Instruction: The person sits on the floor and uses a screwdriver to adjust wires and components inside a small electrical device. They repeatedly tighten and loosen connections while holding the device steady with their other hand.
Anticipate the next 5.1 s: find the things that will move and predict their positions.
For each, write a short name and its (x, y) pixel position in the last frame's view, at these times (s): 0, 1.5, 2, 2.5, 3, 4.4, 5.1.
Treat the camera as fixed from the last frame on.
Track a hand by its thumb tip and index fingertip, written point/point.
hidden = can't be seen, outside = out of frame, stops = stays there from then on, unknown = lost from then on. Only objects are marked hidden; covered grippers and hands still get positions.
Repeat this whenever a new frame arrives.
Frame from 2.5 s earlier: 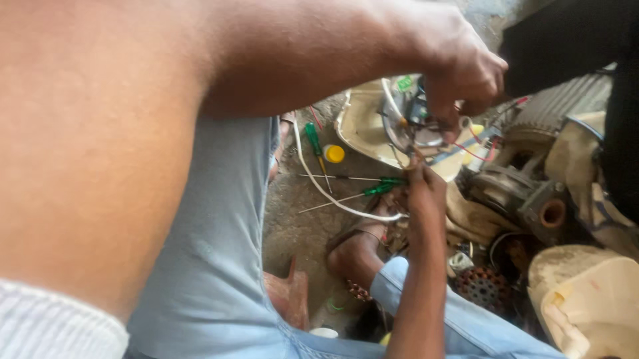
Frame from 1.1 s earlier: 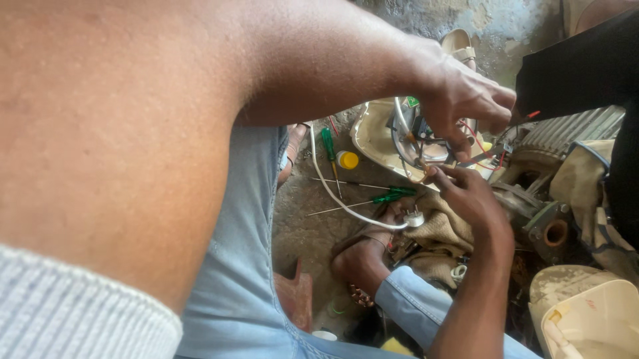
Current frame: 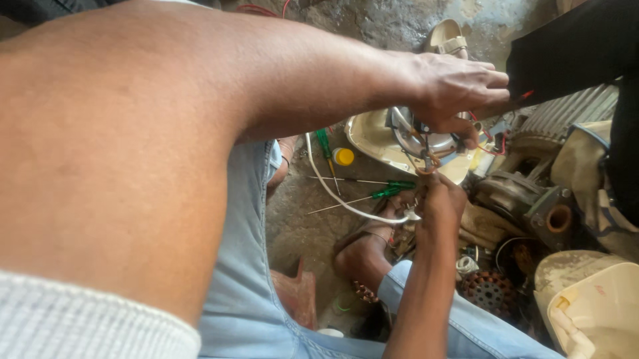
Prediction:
round metal heater tank with wiring: (427, 130) (428, 126) (426, 126) (424, 124) (423, 123) (414, 129) (416, 135)
small steel spanner: (429, 168) (407, 151) (397, 142) (395, 144) (398, 147) (378, 175) (389, 170)
left hand: (470, 148)/(487, 104) (484, 144)/(461, 114) (485, 145)/(457, 111) (479, 150)/(445, 115) (471, 155)/(440, 120) (469, 127)/(452, 110) (469, 135)/(455, 128)
right hand: (428, 172)/(416, 174) (403, 147)/(392, 149) (397, 141)/(385, 142) (395, 142)/(388, 148) (397, 140)/(390, 154) (388, 166)/(373, 168) (392, 170)/(379, 169)

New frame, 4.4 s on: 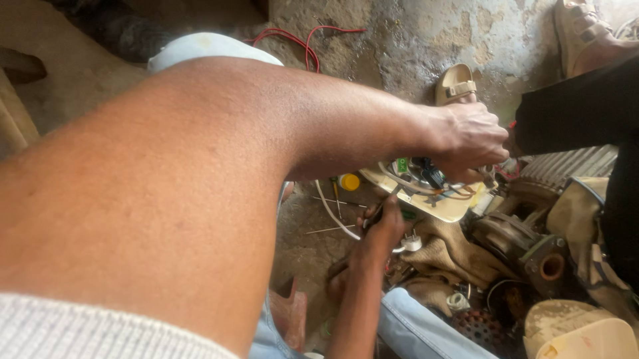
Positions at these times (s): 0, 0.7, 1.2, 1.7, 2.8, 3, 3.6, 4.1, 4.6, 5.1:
small steel spanner: (384, 204) (396, 201) (409, 197) (416, 199) (399, 199) (411, 195) (383, 187) (388, 192) (422, 189) (424, 183)
left hand: (478, 172)/(463, 153) (477, 180)/(464, 171) (490, 187)/(480, 173) (481, 192)/(476, 177) (482, 187)/(474, 171) (480, 187)/(474, 169) (482, 170)/(466, 162) (476, 187)/(479, 162) (482, 189)/(476, 160) (481, 189)/(463, 160)
right hand: (395, 197)/(380, 197) (399, 201)/(385, 199) (409, 200)/(397, 203) (419, 200)/(410, 201) (399, 199)/(385, 201) (407, 197)/(401, 200) (392, 179)/(379, 177) (390, 192)/(371, 190) (417, 187)/(405, 186) (418, 185)/(410, 196)

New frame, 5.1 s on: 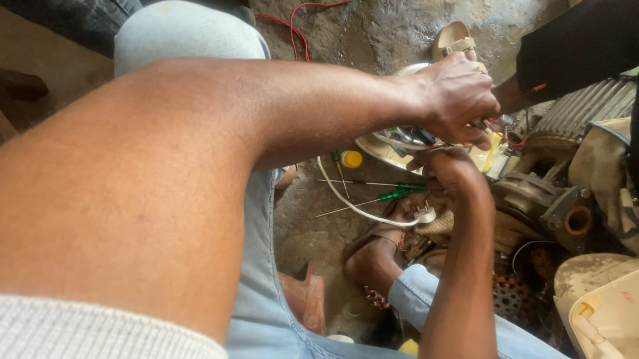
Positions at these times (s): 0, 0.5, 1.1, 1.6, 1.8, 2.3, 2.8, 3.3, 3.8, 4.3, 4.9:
round metal heater tank with wiring: (417, 132) (416, 134) (414, 141) (414, 136) (415, 138) (417, 133) (416, 137) (418, 147) (422, 146) (427, 121) (427, 130)
small steel spanner: (423, 152) (401, 156) (396, 162) (391, 167) (389, 169) (411, 160) (398, 162) (374, 173) (370, 178) (365, 185) (428, 165)
left hand: (482, 149)/(460, 122) (483, 151)/(458, 122) (483, 152)/(447, 118) (485, 151)/(447, 116) (486, 149)/(451, 117) (485, 146)/(454, 115) (478, 153)/(448, 119) (466, 169)/(442, 130) (457, 163)/(482, 107) (429, 123)/(488, 144) (477, 128)/(489, 109)
right hand: (418, 155)/(411, 168) (404, 160)/(397, 178) (373, 152)/(361, 152) (368, 135)/(354, 138) (385, 164)/(370, 168) (410, 161)/(400, 175) (404, 160)/(398, 172) (380, 159)/(369, 166) (370, 100)/(361, 93) (364, 180)/(356, 180) (428, 166)/(430, 173)

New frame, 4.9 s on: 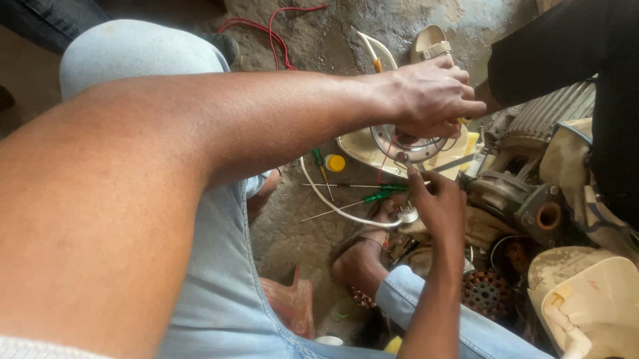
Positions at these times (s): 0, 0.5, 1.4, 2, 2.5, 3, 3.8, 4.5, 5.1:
round metal heater tank with wiring: (409, 136) (404, 136) (405, 137) (405, 139) (410, 136) (398, 128) (396, 131) (395, 137) (391, 133)
small steel spanner: (411, 170) (416, 169) (385, 174) (368, 165) (366, 166) (347, 150) (415, 173) (415, 172) (396, 175)
left hand: (457, 133)/(468, 114) (464, 145)/(464, 118) (456, 150)/(468, 134) (450, 154)/(461, 129) (458, 148)/(461, 130) (434, 147)/(443, 140) (431, 141)/(420, 132) (426, 153)/(461, 110) (414, 145)/(448, 117)
right hand: (411, 170)/(415, 177) (410, 167)/(415, 173) (390, 170)/(377, 179) (381, 146)/(369, 153) (382, 150)/(368, 154) (363, 141)/(344, 144) (408, 170)/(407, 169) (408, 175)/(404, 172) (395, 169)/(399, 179)

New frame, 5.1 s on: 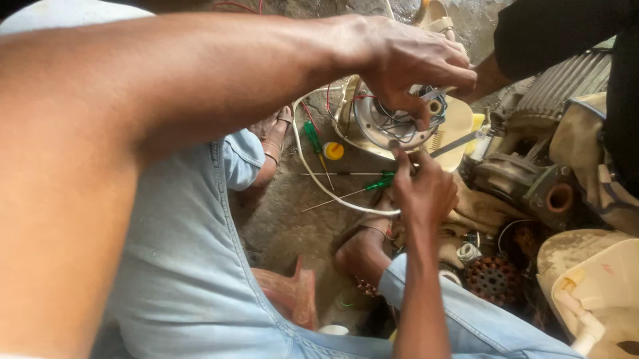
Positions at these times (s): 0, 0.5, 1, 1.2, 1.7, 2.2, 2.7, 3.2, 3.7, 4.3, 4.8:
round metal heater tank with wiring: (395, 114) (399, 118) (387, 104) (395, 105) (404, 113) (396, 112) (398, 113) (393, 119) (394, 119) (393, 115) (394, 105)
small steel spanner: (403, 160) (399, 166) (383, 160) (389, 154) (432, 174) (416, 155) (427, 158) (410, 164) (401, 165) (324, 156) (417, 149)
left hand: (421, 125)/(456, 92) (429, 134)/(466, 97) (402, 116)/(439, 70) (420, 115)/(450, 66) (458, 104)/(435, 77) (448, 124)/(427, 80) (425, 141)/(429, 89) (424, 141)/(437, 89) (422, 139)/(433, 83) (449, 113)/(486, 67) (449, 117)/(470, 83)
right hand: (402, 153)/(407, 163) (403, 166)/(392, 170) (391, 147)/(378, 158) (399, 140)/(384, 153) (427, 159)/(409, 167) (413, 150)/(404, 172) (419, 155)/(413, 173) (412, 156)/(409, 180) (413, 157)/(398, 173) (350, 135)/(332, 136) (414, 147)/(406, 153)

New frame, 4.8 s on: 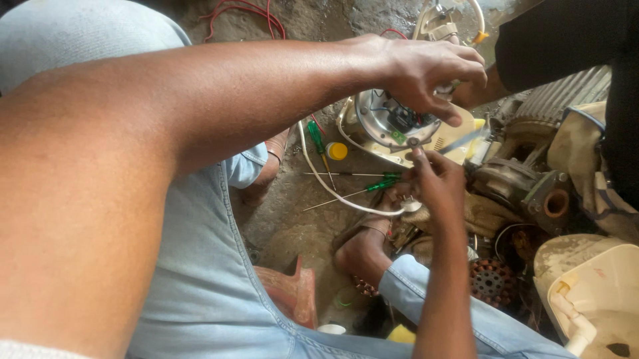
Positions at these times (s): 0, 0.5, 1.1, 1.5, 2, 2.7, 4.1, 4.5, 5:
round metal heater tank with wiring: (397, 112) (400, 121) (400, 127) (397, 122) (391, 125) (386, 99) (387, 114) (390, 113) (380, 110)
small steel spanner: (419, 156) (432, 158) (393, 171) (389, 179) (371, 175) (431, 139) (437, 139) (455, 145) hidden
left hand: (452, 125)/(474, 91) (476, 94)/(480, 94) (455, 118)/(466, 124) (466, 113)/(467, 108) (465, 117)/(473, 111) (441, 98)/(452, 108) (454, 119)/(456, 116) (448, 114)/(452, 118) (446, 115)/(453, 114)
right hand: (416, 153)/(408, 159) (426, 155)/(422, 160) (397, 165)/(386, 172) (394, 151)/(381, 163) (385, 149)/(370, 162) (426, 134)/(420, 146) (432, 146)/(436, 143) (443, 141)/(448, 135) (448, 125)/(452, 120)

